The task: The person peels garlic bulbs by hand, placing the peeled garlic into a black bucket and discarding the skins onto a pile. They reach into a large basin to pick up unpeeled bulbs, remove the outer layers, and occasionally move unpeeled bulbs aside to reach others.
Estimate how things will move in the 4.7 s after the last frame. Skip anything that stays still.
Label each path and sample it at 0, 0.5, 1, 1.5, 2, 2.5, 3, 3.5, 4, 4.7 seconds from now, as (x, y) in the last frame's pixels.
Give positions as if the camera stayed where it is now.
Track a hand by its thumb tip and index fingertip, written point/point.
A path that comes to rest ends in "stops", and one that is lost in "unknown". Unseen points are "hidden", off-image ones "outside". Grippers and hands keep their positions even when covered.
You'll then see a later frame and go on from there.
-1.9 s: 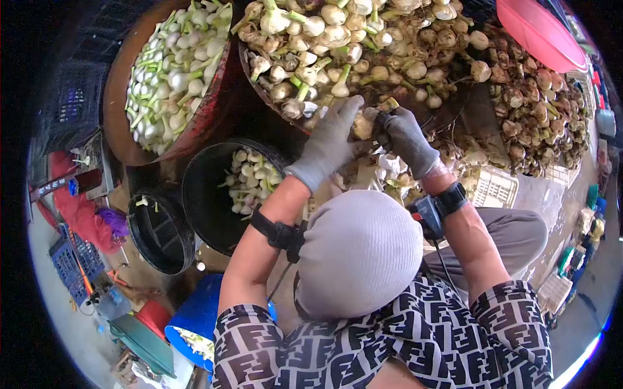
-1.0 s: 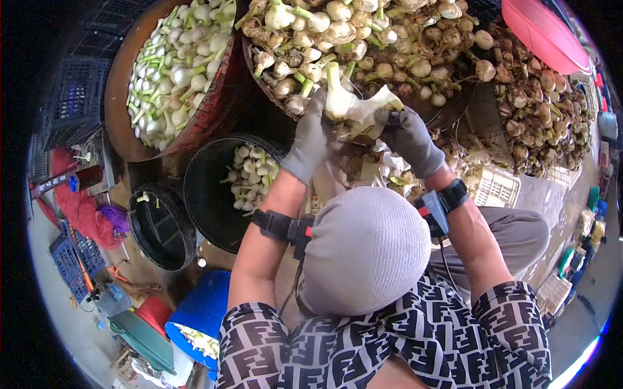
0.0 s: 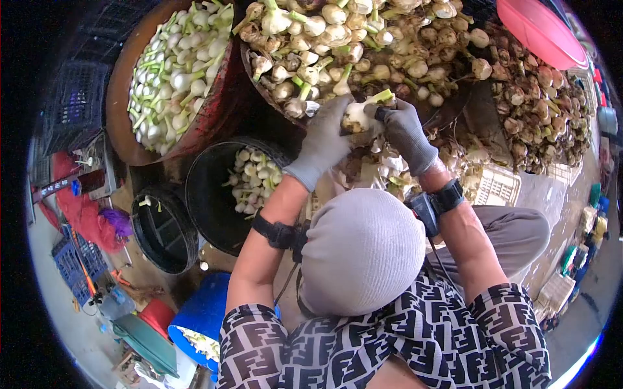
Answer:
garlic bulb with green stem: (357, 117) (352, 118) (342, 103) (340, 109) (354, 122) (278, 71) hidden hidden hidden hidden
garlic bulb with green stem: hidden hidden hidden hidden hidden (350, 125) (327, 120) (364, 124) (346, 116) (334, 108)
small dark knife: (382, 114) (381, 115) (382, 120) (376, 131) hidden hidden hidden hidden (376, 112) hidden
left hand: (368, 133)/(350, 96) (364, 133)/(353, 102) (328, 96)/(339, 97) (341, 98)/(327, 105) (339, 113)/(340, 105) (258, 83)/(271, 73) (247, 92)/(269, 80) (319, 111)/(319, 106) (366, 141)/(341, 100) (305, 90)/(339, 86)
right hand: (369, 106)/(369, 107) (370, 113)/(366, 105) (369, 115)/(363, 105) (367, 125)/(361, 118) (438, 147)/(446, 135) (406, 144)/(402, 131) (341, 123)/(337, 121) (370, 115)/(370, 109) (365, 106)/(365, 110) (372, 117)/(361, 104)

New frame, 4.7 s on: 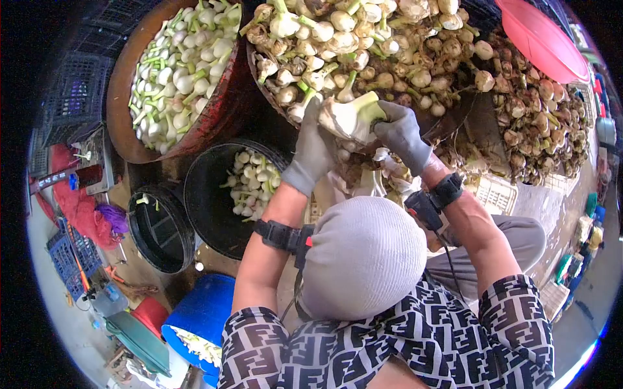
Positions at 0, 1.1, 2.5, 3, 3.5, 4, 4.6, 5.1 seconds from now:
garlic bulb with green stem: hidden hidden (365, 129) (353, 126) (342, 117) (346, 127) (335, 109) (343, 111)
small dark knife: hidden hidden hidden (378, 114) (372, 124) (372, 127) (381, 122) (385, 131)
left hand: (313, 97)/(346, 94) (327, 99)/(325, 100) (322, 112)/(314, 92) (363, 147)/(350, 103) (358, 142)/(346, 108) (358, 147)/(345, 107) (329, 102)/(335, 99) (346, 101)/(327, 100)
right hand: (376, 126)/(366, 112) (406, 138)/(400, 133) (374, 124)/(373, 118) (366, 134)/(361, 119) (362, 140)/(363, 130) (367, 129)/(364, 125) (367, 119)/(362, 114) (369, 130)/(366, 118)

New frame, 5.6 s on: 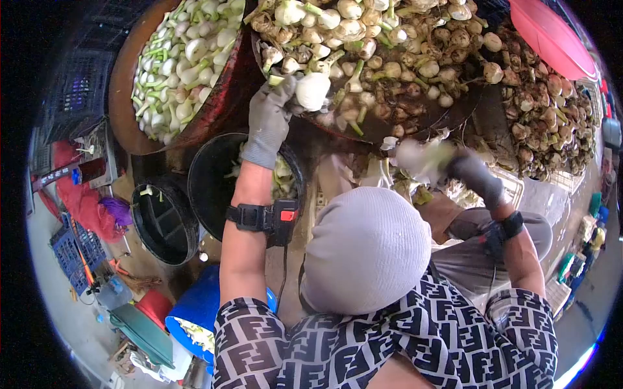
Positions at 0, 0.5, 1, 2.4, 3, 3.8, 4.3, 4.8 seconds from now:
garlic bulb with green stem: (311, 90) (357, 118) (258, 59) hidden hidden hidden hidden hidden
garlic bulb with green stem: hidden hidden hidden (363, 116) (357, 113) (344, 102) (337, 99) (361, 105)
small dark knife: (382, 114) (372, 110) hidden (384, 109) (380, 116) (384, 113) (387, 111) (421, 107)
left hand: (292, 82)/(295, 81) (357, 110)/(346, 101) (227, 72)/(234, 59) (374, 130)/(363, 95) (367, 130)/(355, 97) (330, 95)/(336, 97) (324, 75)/(325, 81) (343, 77)/(340, 80)
right hand: (440, 168)/(437, 159) (377, 114)/(377, 102) (418, 166)/(419, 165) (374, 103)/(372, 105) (374, 112)/(370, 109) (373, 108)/(366, 103) (375, 108)/(364, 95) (399, 114)/(393, 101)

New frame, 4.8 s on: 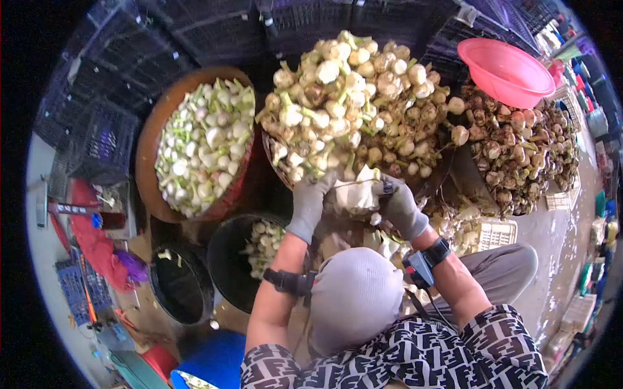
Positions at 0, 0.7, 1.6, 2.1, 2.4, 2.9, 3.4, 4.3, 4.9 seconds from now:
garlic bulb with green stem: (346, 193) (419, 148) hidden hidden hidden hidden hidden hidden hidden
garlic bulb with green stem: hidden hidden (383, 190) (374, 189) (377, 197) (373, 196) (363, 185) (380, 214) (381, 213)
small dark knife: (387, 188) hidden hidden (398, 187) (403, 203) (401, 199) (388, 206) (420, 217) (408, 219)
left hand: (331, 173)/(330, 174) (367, 107)/(391, 136) (328, 144)/(326, 136) (371, 201)/(367, 167) (388, 211)/(375, 182) (386, 207)/(373, 189) (372, 184)/(366, 184) (382, 203)/(371, 200) (379, 203)/(376, 198)
right hand: (372, 196)/(367, 186) (444, 229)/(438, 227) (394, 192)/(388, 185) (397, 191)/(392, 190) (395, 194)/(390, 191) (393, 198)/(387, 193) (380, 200)/(379, 188) (403, 232)/(407, 219) (402, 216)/(404, 208)

